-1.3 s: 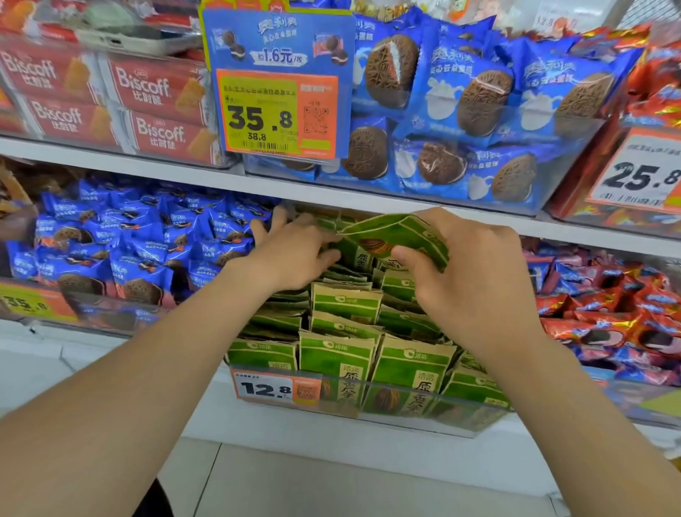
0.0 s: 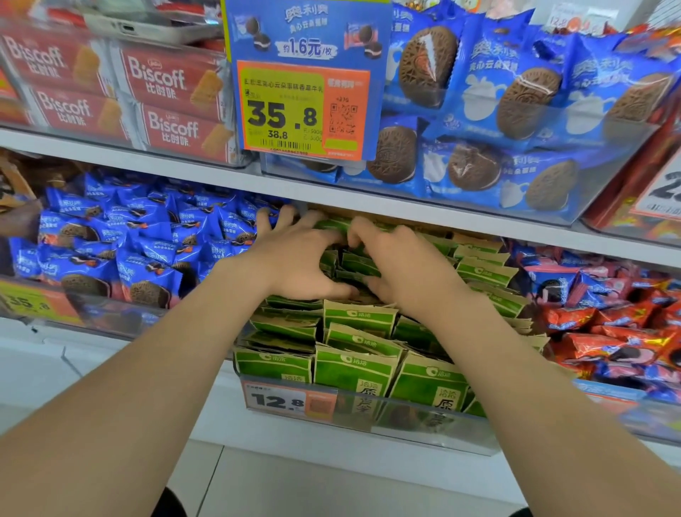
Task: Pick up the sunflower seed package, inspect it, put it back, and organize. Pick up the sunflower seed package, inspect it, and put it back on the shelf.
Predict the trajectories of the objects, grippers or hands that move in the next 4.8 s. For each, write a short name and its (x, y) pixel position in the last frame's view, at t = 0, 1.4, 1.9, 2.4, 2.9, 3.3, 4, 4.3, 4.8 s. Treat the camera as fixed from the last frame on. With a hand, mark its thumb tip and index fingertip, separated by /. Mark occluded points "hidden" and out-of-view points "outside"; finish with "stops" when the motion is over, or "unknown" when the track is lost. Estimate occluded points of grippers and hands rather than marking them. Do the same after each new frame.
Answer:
green sunflower seed packet: hidden hidden (368, 258) (405, 243) (506, 265) (410, 359) (427, 371) (413, 350) (443, 301)
left hand: (358, 294)/(349, 243) (350, 252)/(359, 255) (360, 240)/(353, 257) (376, 316)/(332, 340) (370, 285)/(343, 331) (415, 271)/(422, 257) (426, 292)/(439, 326) (395, 271)/(409, 296) (449, 347)/(429, 368)
right hand: (367, 277)/(357, 245) (380, 255)/(373, 238) (391, 257)/(380, 249) (445, 240)/(445, 234) (618, 207)/(600, 196) (486, 254)/(467, 252) (470, 280)/(433, 320) (422, 320)/(420, 314) (451, 323)/(441, 347)

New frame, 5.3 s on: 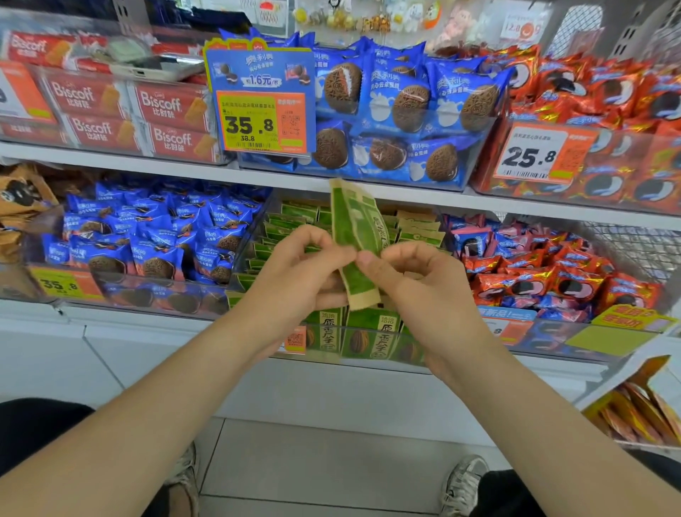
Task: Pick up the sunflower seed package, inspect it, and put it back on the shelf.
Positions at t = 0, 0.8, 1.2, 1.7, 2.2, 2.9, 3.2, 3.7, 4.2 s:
green sunflower seed packet: (359, 243) (348, 235) (353, 237) (332, 281) (345, 288) (366, 270) (382, 223) (346, 214) (329, 221)
left hand: (354, 255)/(341, 258) (361, 249)/(335, 249) (346, 286)/(344, 264) (342, 219)/(324, 240) (341, 243)/(335, 268) (338, 279)/(338, 284) (321, 228)/(335, 226) (317, 227)/(318, 237) (318, 240)/(321, 233)
right hand: (362, 256)/(374, 257) (376, 263)/(364, 259) (372, 257)/(358, 260) (344, 305)/(342, 311) (357, 265)/(353, 273) (393, 235)/(417, 241) (378, 234)/(387, 206) (375, 225)/(361, 203) (360, 232)/(325, 206)

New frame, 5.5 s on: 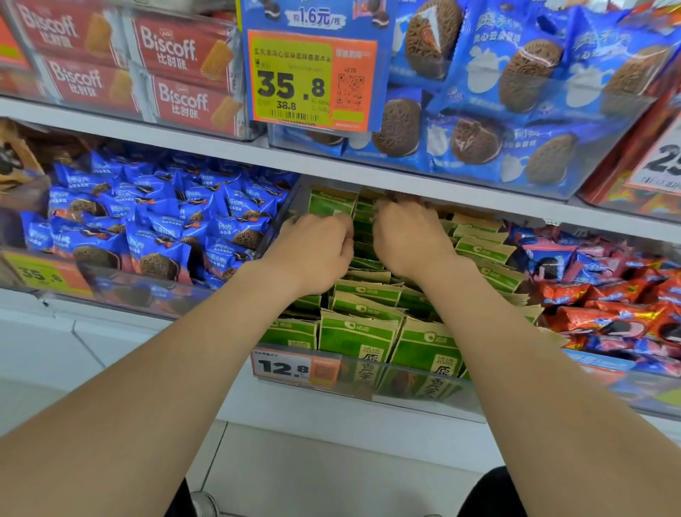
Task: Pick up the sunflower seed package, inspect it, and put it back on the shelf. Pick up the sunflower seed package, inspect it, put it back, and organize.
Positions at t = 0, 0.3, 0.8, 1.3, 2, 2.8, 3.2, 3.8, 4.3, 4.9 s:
green sunflower seed packet: hidden hidden (370, 232) (437, 267) (426, 321) (386, 259) (455, 260) (465, 277) (431, 241) (435, 245)
left hand: (349, 238)/(349, 236) (347, 238)/(349, 234) (334, 247)/(346, 239) (401, 200)/(408, 214) (465, 230)/(424, 255) (360, 206)/(372, 243) (442, 291)/(439, 307) (437, 267)/(450, 282) (400, 268)/(385, 245) (450, 323)/(420, 291)
right hand: (382, 228)/(381, 224) (377, 227)/(382, 241) (408, 246)/(392, 243) (502, 197)/(562, 162) (456, 242)/(421, 249) (399, 289)/(410, 272) (466, 261)/(436, 306) (466, 275)/(469, 252) (480, 272)/(446, 279) (455, 278)/(451, 285)

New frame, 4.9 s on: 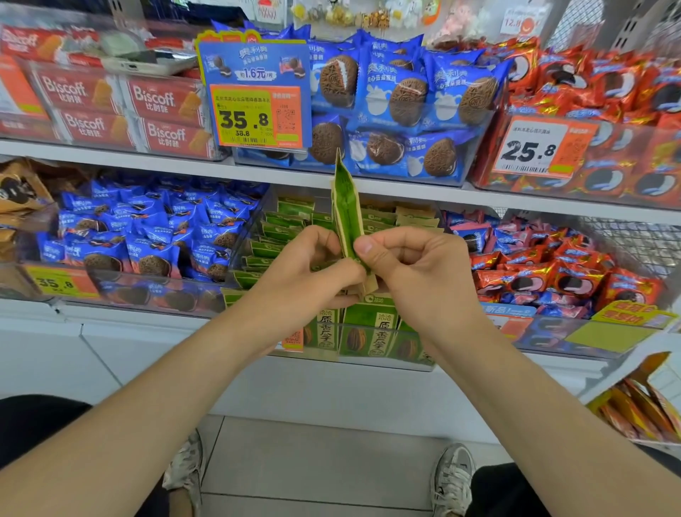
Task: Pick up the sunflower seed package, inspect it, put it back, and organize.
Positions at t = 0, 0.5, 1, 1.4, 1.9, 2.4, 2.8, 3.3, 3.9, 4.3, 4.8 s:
green sunflower seed packet: (349, 222) (343, 256) (374, 284) (362, 296) (380, 292) (364, 224) (361, 231) (334, 196) (295, 208) (289, 218) (300, 223)
left hand: (362, 273)/(349, 258) (336, 222)/(323, 237) (361, 239)/(359, 260) (356, 252)/(359, 261) (371, 266)/(378, 278) (344, 240)/(339, 220) (323, 235)/(320, 204) (324, 237)/(329, 228) (324, 251)/(322, 226) (326, 255)/(306, 220) (324, 252)/(291, 209)
right hand: (364, 242)/(362, 248) (349, 272)/(351, 241) (390, 220)/(374, 242) (372, 237)/(355, 254) (382, 227)/(406, 242) (377, 243)/(380, 220) (411, 258)/(376, 230) (385, 232)/(368, 209) (351, 218)/(342, 207) (334, 226)/(312, 197) (330, 214)/(326, 210)

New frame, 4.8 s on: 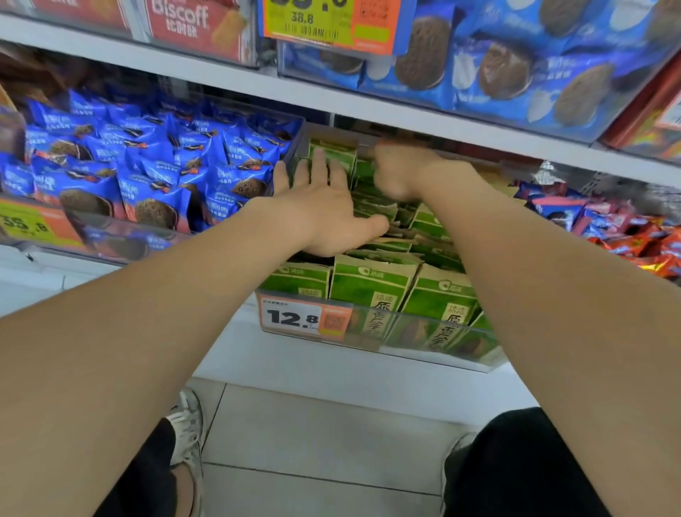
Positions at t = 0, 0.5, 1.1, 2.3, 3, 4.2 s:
green sunflower seed packet: (367, 174) (370, 177) (383, 153) stops
green sunflower seed packet: hidden hidden hidden hidden (375, 250) (380, 224)
left hand: (378, 217)/(334, 157) (376, 221)/(332, 164) (375, 215)/(349, 173) (361, 222)/(350, 202) (361, 221)/(342, 206) (338, 196)/(361, 190)
right hand: (380, 168)/(372, 164) (386, 177)/(372, 158) (393, 197)/(392, 182) (381, 207)/(387, 186) (361, 195)/(364, 175) (425, 199)/(433, 219)

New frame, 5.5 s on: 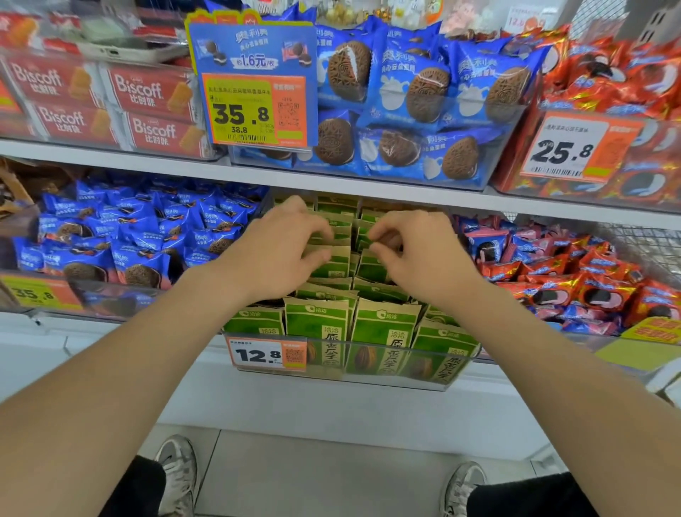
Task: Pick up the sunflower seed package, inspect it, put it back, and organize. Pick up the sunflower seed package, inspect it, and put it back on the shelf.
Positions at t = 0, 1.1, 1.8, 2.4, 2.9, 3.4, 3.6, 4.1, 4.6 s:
green sunflower seed packet: (381, 339) (381, 339) (381, 339) (379, 347) (379, 340) (416, 295) (392, 320) (385, 319) (386, 328)
left hand: (333, 255)/(334, 248) (319, 258)/(322, 260) (348, 284)/(335, 296) (357, 305)/(344, 308) (350, 295)/(343, 301) (356, 246)/(370, 256) (381, 270)/(391, 281) (427, 262)/(388, 293) (381, 275)/(391, 306)
right hand: (371, 243)/(369, 239) (350, 258)/(347, 263) (371, 316)/(373, 308) (395, 320)/(390, 326) (387, 307)/(381, 307) (456, 240)/(452, 234) (416, 259)/(423, 233) (418, 261)/(388, 285) (404, 289)/(394, 305)

